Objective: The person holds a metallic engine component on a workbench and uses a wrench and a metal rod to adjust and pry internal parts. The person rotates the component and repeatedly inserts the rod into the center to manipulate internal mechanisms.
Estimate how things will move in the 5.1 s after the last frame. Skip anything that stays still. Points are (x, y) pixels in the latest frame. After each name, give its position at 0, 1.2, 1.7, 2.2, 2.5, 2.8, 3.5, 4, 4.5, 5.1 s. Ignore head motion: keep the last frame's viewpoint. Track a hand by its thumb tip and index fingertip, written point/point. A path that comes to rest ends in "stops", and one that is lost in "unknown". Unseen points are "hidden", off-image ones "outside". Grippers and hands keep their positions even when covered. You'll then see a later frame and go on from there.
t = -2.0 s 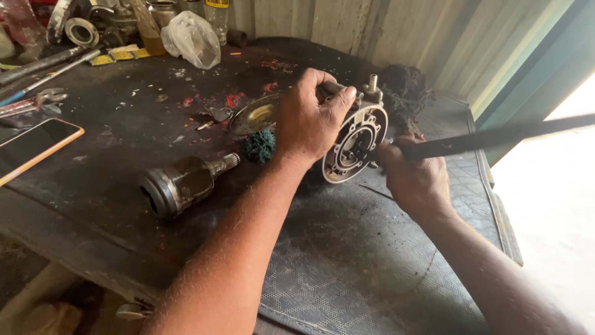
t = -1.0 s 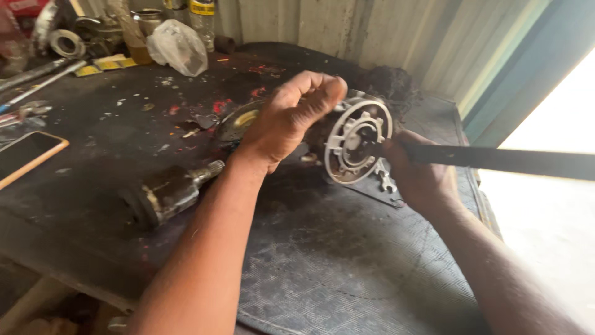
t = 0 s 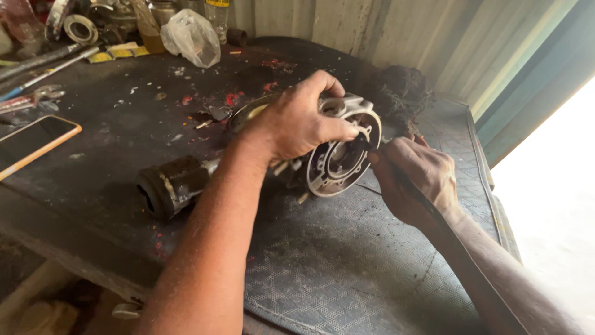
round metal engine housing: (338, 151) (346, 146) (346, 145) (342, 144) (339, 143) (340, 143) (346, 145) (333, 138) (330, 139) (338, 141)
long flat metal blade: (451, 247) (477, 160) (475, 141) (485, 150) (495, 166) (499, 199) (481, 155) (500, 154) (495, 152) (483, 181)
left hand: (351, 130)/(340, 99) (356, 118)/(348, 90) (359, 117)/(348, 89) (350, 115)/(341, 89) (348, 114)/(339, 89) (349, 116)/(342, 91) (358, 115)/(349, 88) (332, 103)/(327, 89) (328, 105)/(327, 91) (345, 111)/(336, 88)
right hand: (372, 155)/(390, 164) (379, 152)/(385, 159) (377, 157)/(375, 170) (407, 144)/(406, 151) (402, 142)/(394, 152) (379, 148)/(384, 157) (370, 163)/(370, 179) (422, 139)/(413, 150) (388, 162)/(374, 169) (381, 144)/(381, 154)

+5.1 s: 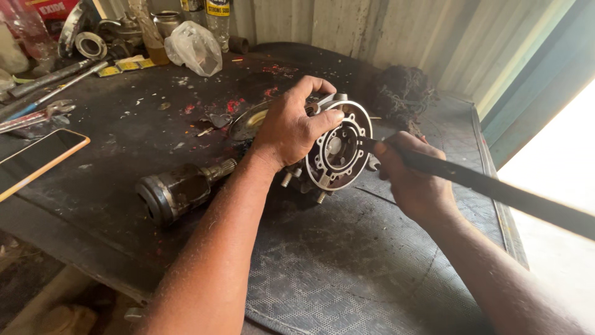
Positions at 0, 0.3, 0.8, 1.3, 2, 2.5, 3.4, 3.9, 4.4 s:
round metal engine housing: (335, 145) (337, 144) (339, 146) (353, 124) (336, 132) (325, 137) (326, 139) stops
long flat metal blade: (479, 182) (483, 166) (462, 167) (480, 158) (496, 135) (382, 141) stops
thin metal rod with hooked end: (377, 195) (377, 195) (377, 195) (377, 195) (377, 195) (377, 195) (357, 167) (338, 172) (349, 167)
left hand: (339, 115)/(332, 92) (341, 113)/(332, 93) (344, 113)/(334, 93) (342, 95)/(331, 75) (330, 103)/(322, 88) (322, 107)/(318, 89) (329, 109)/(323, 90) (330, 110)/(327, 91) (335, 107)/(328, 89)
right hand: (379, 146)/(380, 156) (368, 145)/(370, 151) (367, 166)/(365, 180) (394, 155)/(389, 161) (406, 148)/(398, 154) (382, 199)/(396, 195) (361, 177)/(356, 174) (344, 182)/(339, 185) (362, 176)/(358, 174)

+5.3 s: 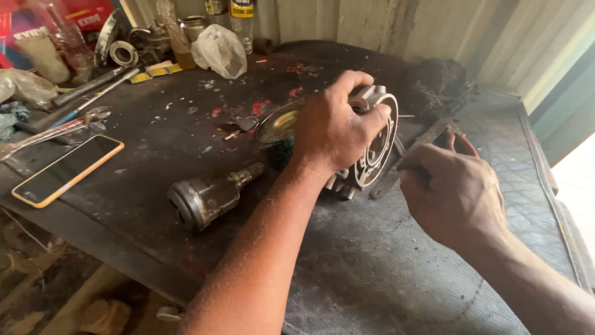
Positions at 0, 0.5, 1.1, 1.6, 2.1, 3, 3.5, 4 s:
left hand: (384, 106)/(370, 82) (396, 110)/(379, 82) (398, 110)/(382, 81) (398, 110)/(381, 82) (396, 110)/(380, 80) (396, 110)/(378, 81) (393, 109)/(377, 81) (390, 111)/(374, 82)
right hand: (406, 172)/(400, 169) (399, 163)/(403, 171) (393, 180)/(399, 182) (394, 169)/(403, 175) (383, 175)/(394, 182) (384, 174)/(391, 179) (390, 172)/(393, 175) (389, 172)/(382, 172)

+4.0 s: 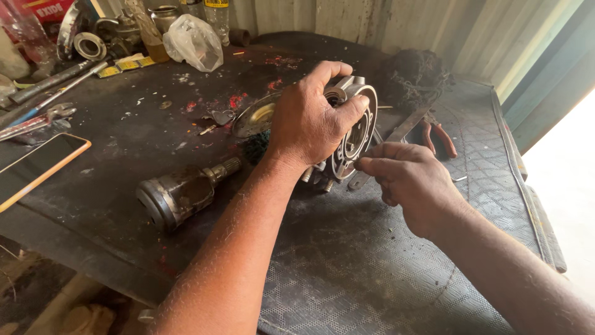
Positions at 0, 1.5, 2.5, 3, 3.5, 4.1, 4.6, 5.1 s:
thin metal rod with hooked end: (354, 161) (356, 162) (364, 163) (359, 163) (360, 169) (363, 169) (365, 169) (373, 154)
left hand: (363, 99)/(348, 71) (369, 101)/(354, 70) stops
right hand: (366, 162)/(359, 163) (366, 169)/(359, 166) (369, 171)/(369, 164) (362, 171)/(364, 167) (364, 176)/(369, 173) (365, 169)/(365, 174) (382, 170)/(381, 165) (380, 164)/(386, 158)

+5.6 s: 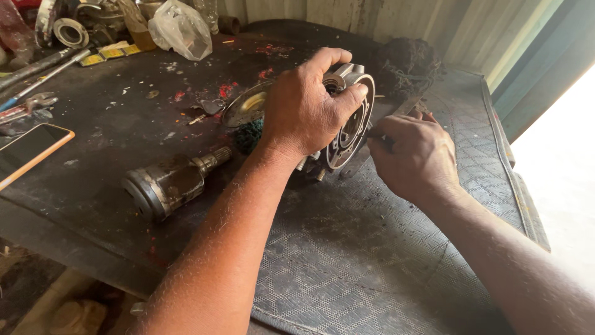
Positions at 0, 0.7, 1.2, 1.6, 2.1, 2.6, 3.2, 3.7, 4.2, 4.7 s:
round metal engine housing: (346, 123) (347, 123) (339, 119) (337, 120) (337, 120) (334, 120) (337, 120) stops
thin metal rod with hooked end: (367, 137) (354, 147) (348, 149) (345, 147) (359, 140) (357, 149) (360, 142) (350, 145) (356, 142) (350, 144)
left hand: (364, 88)/(348, 58) (364, 86)/(349, 56) (347, 82)/(333, 58) (346, 82)/(332, 58) (344, 82)/(331, 61) (342, 84)/(329, 62) (345, 83)/(332, 59) stops
right hand: (370, 142)/(368, 137) (354, 149)/(359, 146) (351, 149)/(362, 151) (348, 147)/(359, 150) (362, 146)/(365, 139) (359, 155)/(363, 157) (363, 148)/(367, 144) (361, 148)/(357, 141) (364, 145)/(357, 141) (358, 150)/(357, 145)

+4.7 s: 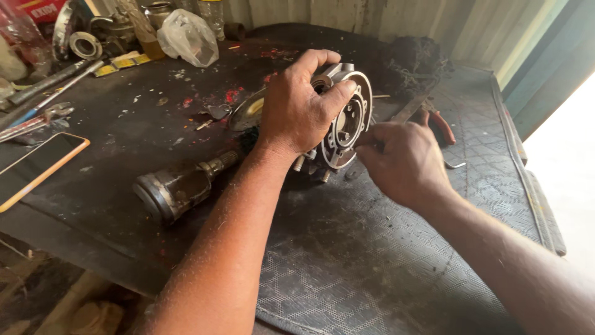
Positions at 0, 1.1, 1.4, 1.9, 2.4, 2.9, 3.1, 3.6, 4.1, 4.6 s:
round metal engine housing: (343, 120) (336, 118) (337, 119) (335, 117) (337, 117) (336, 117) (338, 118) (352, 105) (346, 112) (353, 107)
thin metal rod with hooked end: (354, 145) (354, 147) (351, 148) (351, 146) (355, 143) (355, 143) (347, 148) (371, 133) (361, 142) (381, 130)
left hand: (351, 84)/(337, 61) (338, 80)/(324, 61) (341, 80)/(328, 62) (336, 80)/(322, 62) (338, 78)/(324, 61) (337, 78)/(324, 61) (340, 79)/(327, 60) (332, 92)/(328, 60) (356, 85)/(335, 66) (349, 68)/(329, 70)
right hand: (363, 150)/(362, 146) (358, 149)/(358, 145) (361, 146)/(360, 143) (357, 152)/(360, 145) (359, 147)/(360, 140) (361, 147)/(358, 141) (357, 149)/(356, 142) (379, 135)/(375, 133) (369, 145)/(366, 141) (381, 130)/(385, 128)

